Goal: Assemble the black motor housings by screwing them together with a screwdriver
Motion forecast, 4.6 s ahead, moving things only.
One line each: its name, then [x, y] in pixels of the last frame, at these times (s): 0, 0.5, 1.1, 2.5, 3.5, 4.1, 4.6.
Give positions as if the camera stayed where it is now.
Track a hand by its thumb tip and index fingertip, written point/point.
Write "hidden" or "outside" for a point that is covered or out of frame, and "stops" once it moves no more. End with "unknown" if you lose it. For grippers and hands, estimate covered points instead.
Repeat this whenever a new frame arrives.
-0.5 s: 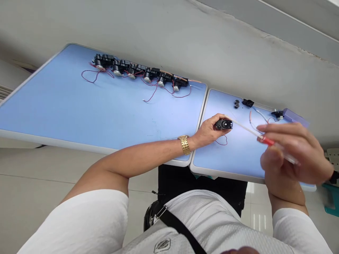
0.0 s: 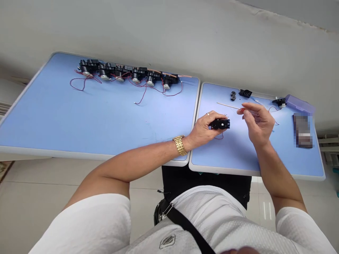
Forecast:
screwdriver with clear and red handle: [242, 110] [236, 116] [236, 116] [239, 115] [247, 124] [247, 125] [244, 125]
right hand: [245, 113]/[244, 106] [239, 117]/[236, 112] [239, 117]/[236, 113] [242, 116]/[242, 111] [249, 121]/[249, 124] [249, 122]/[248, 124] [244, 127]/[242, 129]

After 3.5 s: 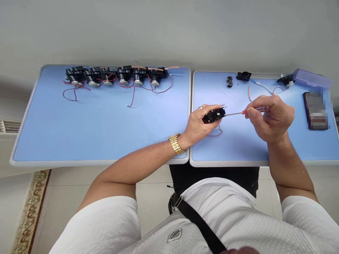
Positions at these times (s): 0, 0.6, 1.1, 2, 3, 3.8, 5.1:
black motor housing with red wires: [214, 116] [214, 115] [214, 115] [214, 114] [216, 119] [217, 121] [223, 131]
screwdriver with clear and red handle: [245, 112] [244, 113] [240, 112] [258, 100] [252, 110] [250, 111] hidden
left hand: [220, 119]/[222, 109] [220, 119]/[222, 109] [219, 119]/[221, 110] [221, 121]/[221, 113] [220, 123]/[225, 115] [220, 124]/[225, 116] [228, 140]/[232, 131]
right hand: [247, 109]/[247, 112] [247, 110]/[246, 112] [242, 116]/[239, 119] [259, 102]/[260, 102] [251, 108]/[247, 114] [245, 112]/[244, 113] [273, 85]/[280, 83]

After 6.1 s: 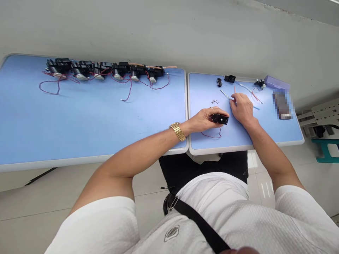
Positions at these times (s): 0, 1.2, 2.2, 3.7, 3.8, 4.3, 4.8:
black motor housing with red wires: [219, 119] [220, 121] [213, 109] [215, 111] [215, 112] [217, 115] [217, 116]
small round black roller rotor: [219, 85] [220, 84] [229, 121] stops
flexible tube with blue and orange ends: [255, 107] [255, 107] [255, 107] [248, 113] [248, 117] [244, 114] [244, 116]
left hand: [222, 126]/[228, 118] [221, 128]/[226, 123] [217, 116]/[217, 112] [217, 118]/[218, 115] [217, 119]/[219, 115] [218, 122]/[222, 117] [217, 122]/[222, 117]
right hand: [232, 102]/[230, 99] [222, 86]/[220, 82] [228, 123]/[230, 120] [247, 116]/[247, 111] [245, 117]/[248, 109] [243, 122]/[244, 111] [244, 120]/[243, 116]

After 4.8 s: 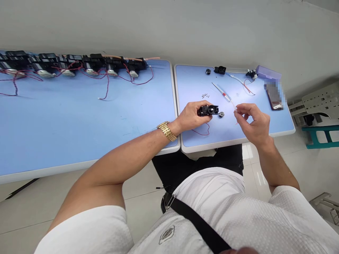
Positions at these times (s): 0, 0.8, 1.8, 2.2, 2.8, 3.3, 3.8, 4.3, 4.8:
black motor housing with red wires: [208, 111] [208, 113] [213, 135] [213, 134] [213, 133] [212, 131] [211, 126] [210, 128] [210, 129]
flexible tube with blue and orange ends: [235, 109] [216, 108] [225, 126] [224, 125] [222, 122] [220, 121] [221, 122] [220, 122] [218, 122]
left hand: [209, 118]/[214, 112] [207, 119]/[214, 115] [207, 135]/[217, 136] [207, 135]/[217, 134] [209, 134]/[216, 134] [208, 132]/[216, 130] [204, 128]/[216, 125] [204, 129]/[214, 127] [204, 130]/[213, 127]
right hand: [236, 114]/[235, 109] [218, 118]/[219, 119] [225, 110]/[223, 112] [227, 114]/[225, 116] [223, 118]/[219, 116] [222, 119]/[218, 115] [222, 120]/[216, 111] [221, 122]/[217, 112] [219, 125]/[219, 113]

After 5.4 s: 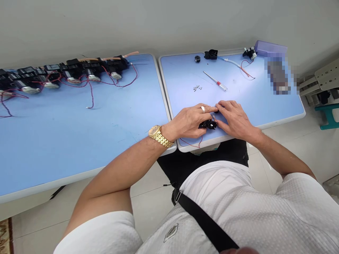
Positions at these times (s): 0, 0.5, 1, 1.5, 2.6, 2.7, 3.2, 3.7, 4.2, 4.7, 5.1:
black motor housing with red wires: [208, 125] [208, 125] [208, 126] [209, 126] [209, 127] [209, 127] [209, 127] [210, 127] [209, 127] [209, 127] [204, 116]
flexible tube with blue and orange ends: [214, 116] [214, 116] [221, 111] [221, 111] [221, 110] [221, 110] [221, 110] [221, 110] [221, 110] [221, 111] [223, 109]
left hand: [202, 126]/[210, 123] [202, 126]/[208, 125] [202, 126]/[208, 125] [202, 127]/[208, 126] [203, 128]/[209, 126] [202, 128]/[209, 127] [202, 128]/[208, 128] [201, 128]/[208, 127] [202, 128]/[208, 127] [201, 128]/[208, 127] [201, 121]/[209, 116]
right hand: [216, 119]/[213, 109] [217, 118]/[213, 108] [224, 112]/[220, 112] [225, 111]/[221, 112] [226, 112]/[220, 110] [225, 113]/[220, 110] [222, 117]/[220, 111] [219, 112]/[219, 111] [221, 117]/[220, 112] [221, 113]/[223, 116] [224, 111]/[223, 111]

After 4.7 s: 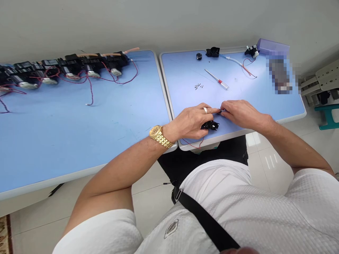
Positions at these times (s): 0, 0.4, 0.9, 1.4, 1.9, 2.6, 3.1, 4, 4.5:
black motor housing with red wires: [210, 126] [205, 115] [204, 110] [205, 108] [204, 109] [203, 107] [202, 106] [204, 110] [205, 112]
small round black roller rotor: [220, 111] [220, 107] [222, 104] [212, 107] [210, 108] [209, 107] [208, 106] [210, 110] [212, 113]
flexible tube with blue and orange ends: [222, 110] [224, 107] [225, 102] [212, 103] [210, 105] [210, 105] [214, 105] [216, 110] [216, 113]
left hand: [202, 126]/[209, 126] [202, 119]/[211, 115] [203, 117]/[208, 113] [205, 114]/[207, 109] [203, 114]/[206, 109] [210, 108]/[205, 109] [209, 107]/[206, 109] [212, 111]/[209, 113] [214, 115]/[213, 114]
right hand: [222, 112]/[224, 115] [225, 110]/[225, 110] [224, 103]/[227, 105] [213, 104]/[219, 107] [212, 106]/[216, 108] [215, 106]/[215, 108] [212, 109]/[210, 105] [214, 111]/[215, 109] [217, 114]/[217, 113]

